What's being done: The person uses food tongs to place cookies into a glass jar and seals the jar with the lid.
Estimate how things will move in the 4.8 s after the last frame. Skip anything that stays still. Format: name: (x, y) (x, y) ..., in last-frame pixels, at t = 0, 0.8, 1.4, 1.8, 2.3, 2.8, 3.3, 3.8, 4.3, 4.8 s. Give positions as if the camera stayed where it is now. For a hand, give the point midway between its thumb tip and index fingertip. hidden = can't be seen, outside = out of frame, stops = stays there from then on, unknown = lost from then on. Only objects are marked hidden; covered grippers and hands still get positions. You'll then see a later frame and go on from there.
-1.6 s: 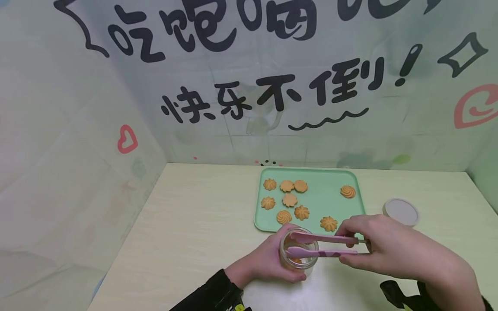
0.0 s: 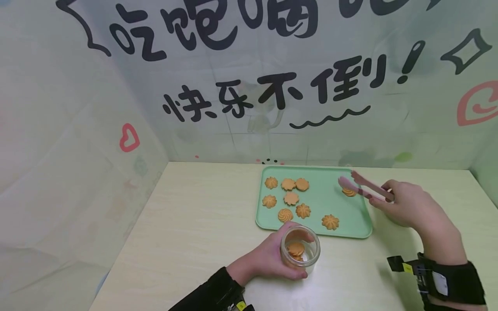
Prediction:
pink food tongs: (367, 189) (366, 192) (365, 193) (364, 194) (363, 193) (362, 193) (361, 192) (346, 197) (337, 240) (331, 242)
swirled cookie: (349, 191) (349, 191) (351, 188) (351, 188) (350, 187) (348, 188) (347, 186) (320, 188) (302, 239) (299, 242)
right hand: (367, 195) (368, 198) (366, 200) (366, 200) (364, 201) (364, 201) (363, 200) (347, 204) (344, 244) (337, 246)

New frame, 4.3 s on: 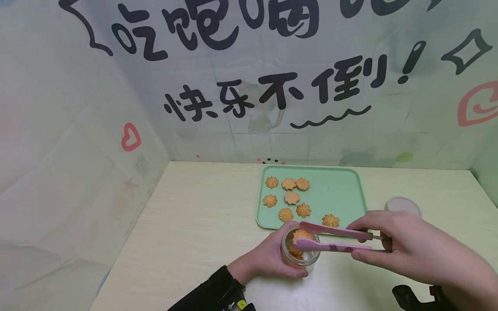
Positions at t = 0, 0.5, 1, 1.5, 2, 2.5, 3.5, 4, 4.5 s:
pink food tongs: (337, 239) (331, 241) (345, 211) (350, 204) (353, 222) (343, 208) (349, 201) (338, 230) (330, 237)
star-shaped cookie: (331, 221) (331, 221) (331, 221) (331, 221) (331, 221) (323, 202) (318, 193) (297, 223) (293, 231)
left hand: (302, 248) (302, 248) (300, 245) (299, 239) stops
right hand: (344, 243) (337, 246) (346, 218) (353, 211) (357, 225) (346, 212) (352, 210) (344, 236) (335, 240)

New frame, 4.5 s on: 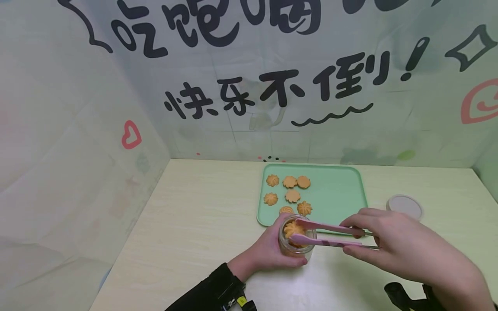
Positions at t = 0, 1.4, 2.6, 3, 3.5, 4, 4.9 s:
pink food tongs: (331, 236) (332, 188) (322, 209) (321, 209) (328, 203) (329, 203) (335, 208)
star-shaped cookie: (294, 230) (295, 240) stops
star-shaped cookie: (304, 208) (304, 208) (304, 208) (305, 207) (313, 200) (311, 200) (316, 205)
right hand: (336, 239) (334, 196) (323, 210) (323, 211) (330, 206) (333, 205) (338, 211)

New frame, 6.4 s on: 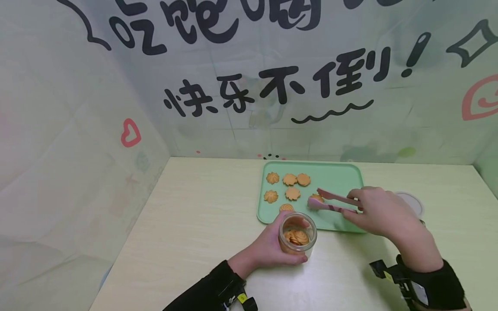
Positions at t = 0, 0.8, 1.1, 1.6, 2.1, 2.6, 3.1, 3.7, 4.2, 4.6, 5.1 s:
pink food tongs: (336, 202) (334, 229) (332, 230) (333, 232) (330, 191) (312, 193) (309, 195) (309, 202) (311, 200) (316, 194) (322, 186)
star-shaped cookie: (316, 200) (296, 225) (296, 226) (295, 234) stops
flower-shaped cookie: (293, 194) (293, 194) (293, 194) (293, 194) (293, 194) (293, 194) (293, 194) (291, 197) (292, 197) (295, 192) (300, 183)
right hand: (339, 206) (338, 232) (337, 232) (334, 234) (332, 198) (315, 198) (312, 201) (311, 206) (314, 205) (319, 201) (325, 195)

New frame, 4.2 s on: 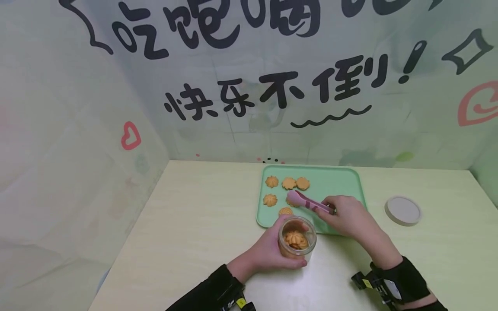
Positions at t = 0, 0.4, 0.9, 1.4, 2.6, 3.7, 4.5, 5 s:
pink food tongs: (310, 203) (315, 197) (321, 190) (330, 195) (326, 235) (327, 234) (324, 179) (319, 186)
flower-shaped cookie: (292, 200) (294, 195) (300, 186) (298, 190) (293, 235) stops
right hand: (313, 209) (318, 205) (324, 199) (335, 205) (332, 240) (334, 239) (326, 188) (320, 194)

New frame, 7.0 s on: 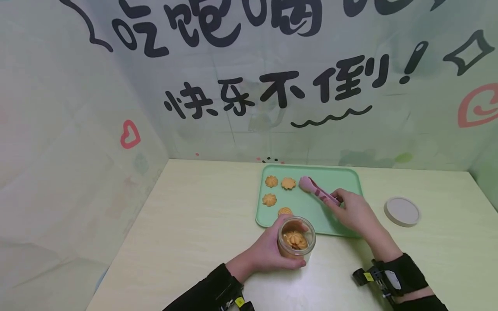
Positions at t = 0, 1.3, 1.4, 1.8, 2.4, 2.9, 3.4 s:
pink food tongs: (319, 192) (330, 216) (330, 221) (326, 231) (324, 234) (324, 236) (326, 231)
scalloped round cookie: (304, 186) (299, 212) (299, 217) (294, 231) (293, 234) (293, 235) (295, 240)
right hand: (320, 199) (339, 222) (339, 227) (337, 238) stops

